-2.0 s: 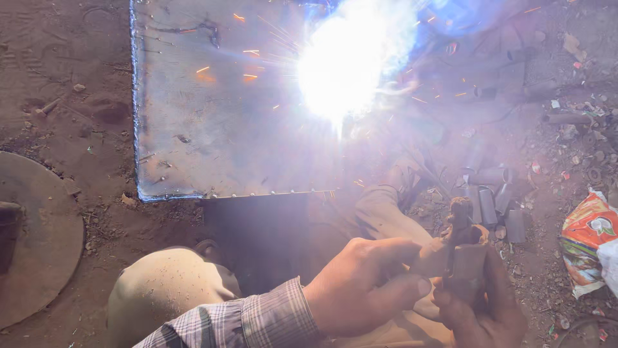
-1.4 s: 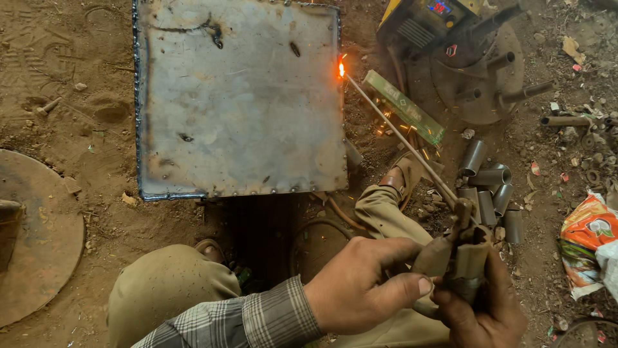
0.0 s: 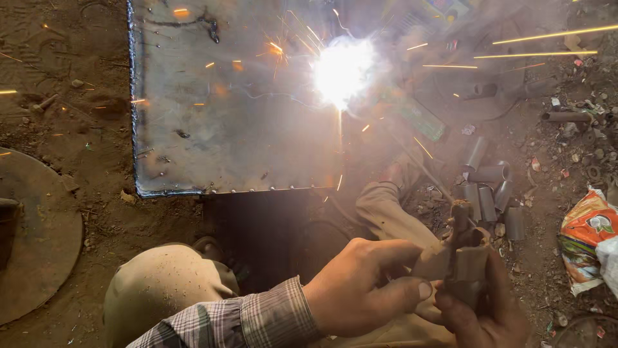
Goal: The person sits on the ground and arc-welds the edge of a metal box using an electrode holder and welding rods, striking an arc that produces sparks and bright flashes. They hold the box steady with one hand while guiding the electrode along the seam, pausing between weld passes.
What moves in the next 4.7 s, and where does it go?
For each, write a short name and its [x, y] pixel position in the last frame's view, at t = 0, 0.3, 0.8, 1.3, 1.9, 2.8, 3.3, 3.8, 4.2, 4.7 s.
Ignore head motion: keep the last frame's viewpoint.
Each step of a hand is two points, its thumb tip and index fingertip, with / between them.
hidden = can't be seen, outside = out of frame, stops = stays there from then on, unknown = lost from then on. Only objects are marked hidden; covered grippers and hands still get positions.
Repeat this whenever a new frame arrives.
left hand: [421, 291]/[422, 280] [422, 292]/[432, 270] [422, 296]/[427, 278] [420, 294]/[425, 276] [422, 293]/[429, 273] [421, 290]/[428, 274] [420, 296]/[422, 276] [423, 297]/[430, 276] [422, 301]/[423, 282] [421, 303]/[428, 283]
right hand: [448, 298]/[484, 249] [448, 302]/[486, 251] [450, 301]/[485, 251] [448, 304]/[483, 257] [445, 296]/[483, 251] [444, 291]/[471, 252] [448, 303]/[484, 254] [444, 305]/[481, 257] [447, 306]/[481, 258] [449, 310]/[488, 263]

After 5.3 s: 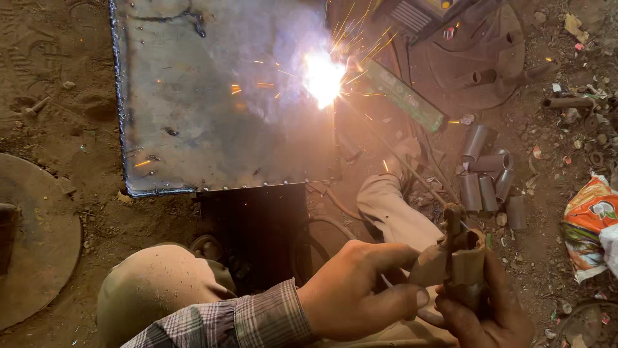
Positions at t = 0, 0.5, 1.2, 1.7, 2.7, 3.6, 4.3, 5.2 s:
electrode holder with welding rod: [460, 259] [459, 260] [460, 262] [460, 261] [455, 250] [441, 272] [442, 270] [446, 277]
left hand: [420, 298]/[423, 276] [420, 298]/[426, 277] [422, 300]/[427, 280] [421, 298]/[426, 280] [414, 286]/[422, 270] [415, 298]/[400, 296] [412, 292]/[395, 295] [415, 305]/[403, 305]
right hand: [448, 303]/[484, 252] [450, 305]/[487, 255] [450, 306]/[485, 257] [449, 303]/[484, 253] [442, 292]/[475, 241] [434, 308]/[467, 261] [429, 301]/[459, 256] [440, 309]/[470, 260]

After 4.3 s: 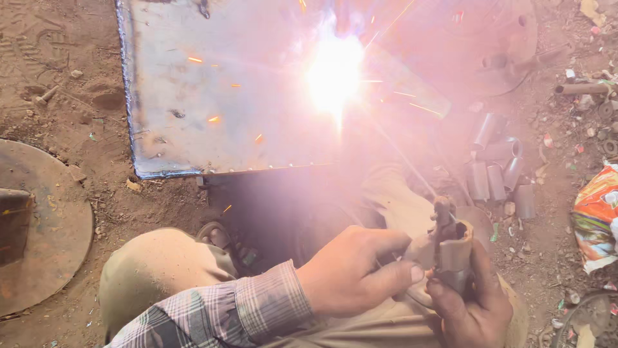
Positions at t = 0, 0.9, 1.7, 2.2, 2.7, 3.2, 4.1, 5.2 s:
left hand: [416, 270]/[400, 274] [420, 283]/[407, 284] [418, 280]/[409, 279] [417, 282]/[406, 282] [416, 279]/[406, 284] [419, 282]/[400, 286] [416, 285]/[405, 286] [418, 290]/[407, 290]
right hand: [435, 284]/[466, 240] [445, 292]/[476, 244] [439, 290]/[465, 246] [441, 290]/[469, 244] [439, 290]/[469, 246] [438, 293]/[469, 250] stops

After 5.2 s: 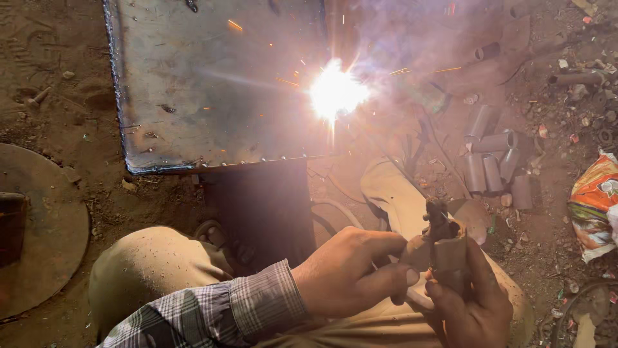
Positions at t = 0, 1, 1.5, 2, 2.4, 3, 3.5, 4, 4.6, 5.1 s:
electrode holder with welding rod: [443, 249] [443, 249] [446, 253] [444, 251] [443, 250] [435, 261] stops
left hand: [412, 276]/[402, 278] [408, 274]/[398, 278] [412, 280]/[404, 276] [409, 277]/[391, 281] [409, 280]/[397, 280] [399, 295]/[388, 283] [394, 288]/[379, 280] [396, 290]/[390, 277] [400, 293]/[387, 285] [399, 291]/[383, 286]
right hand: [437, 286]/[464, 241] [436, 286]/[463, 242] [438, 286]/[466, 241] [436, 286]/[465, 243] [435, 286]/[462, 241] [426, 292]/[459, 249] [424, 289]/[452, 242] [425, 289]/[453, 242] [427, 288]/[449, 245] [425, 288]/[454, 243]

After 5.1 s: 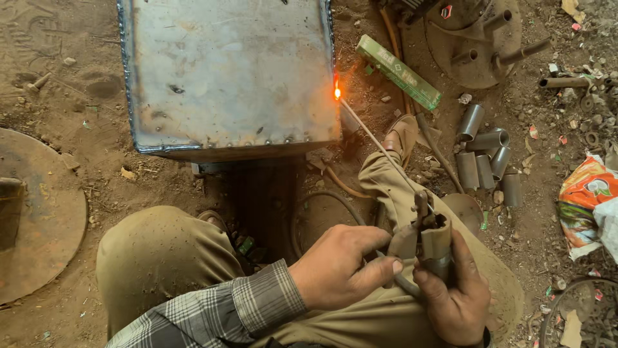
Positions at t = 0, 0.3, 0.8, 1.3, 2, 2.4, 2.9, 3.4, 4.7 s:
left hand: [399, 266]/[382, 264] [398, 266]/[388, 262] [399, 268]/[381, 265] [398, 267]/[394, 260] [398, 269]/[389, 267] [399, 269]/[380, 268] [395, 275]/[378, 269] [394, 273]/[382, 267] [395, 275]/[392, 268]
right hand: [422, 272]/[450, 229] [425, 271]/[440, 228] [424, 273]/[451, 231] [424, 274]/[447, 229] [422, 274]/[449, 231] [425, 276]/[438, 234] [419, 279]/[446, 238] [420, 278]/[440, 236] [420, 279]/[433, 237]

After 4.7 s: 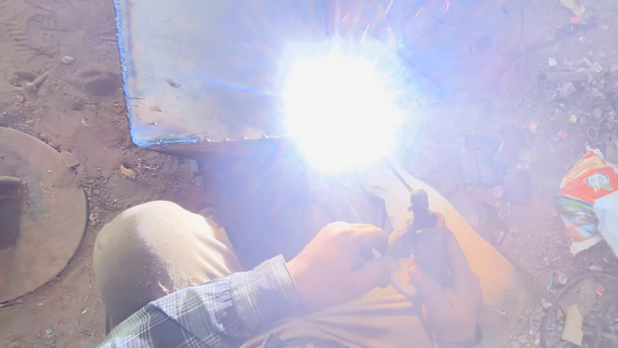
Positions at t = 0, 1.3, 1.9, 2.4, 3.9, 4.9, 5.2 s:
electrode holder with welding rod: [424, 239] [424, 240] [427, 243] [424, 242] [413, 256] [411, 254] [414, 259]
left hand: [392, 266]/[389, 260] [393, 267]/[390, 263] [396, 271]/[378, 267] [392, 269]/[394, 263] [395, 282]/[397, 256] [389, 280]/[394, 262] [393, 285]/[398, 262]
right hand: [418, 272]/[431, 231] [418, 273]/[430, 231] [418, 273]/[444, 231] [417, 275]/[422, 236] [399, 286]/[424, 245] [400, 282]/[418, 237] [402, 285]/[424, 245]

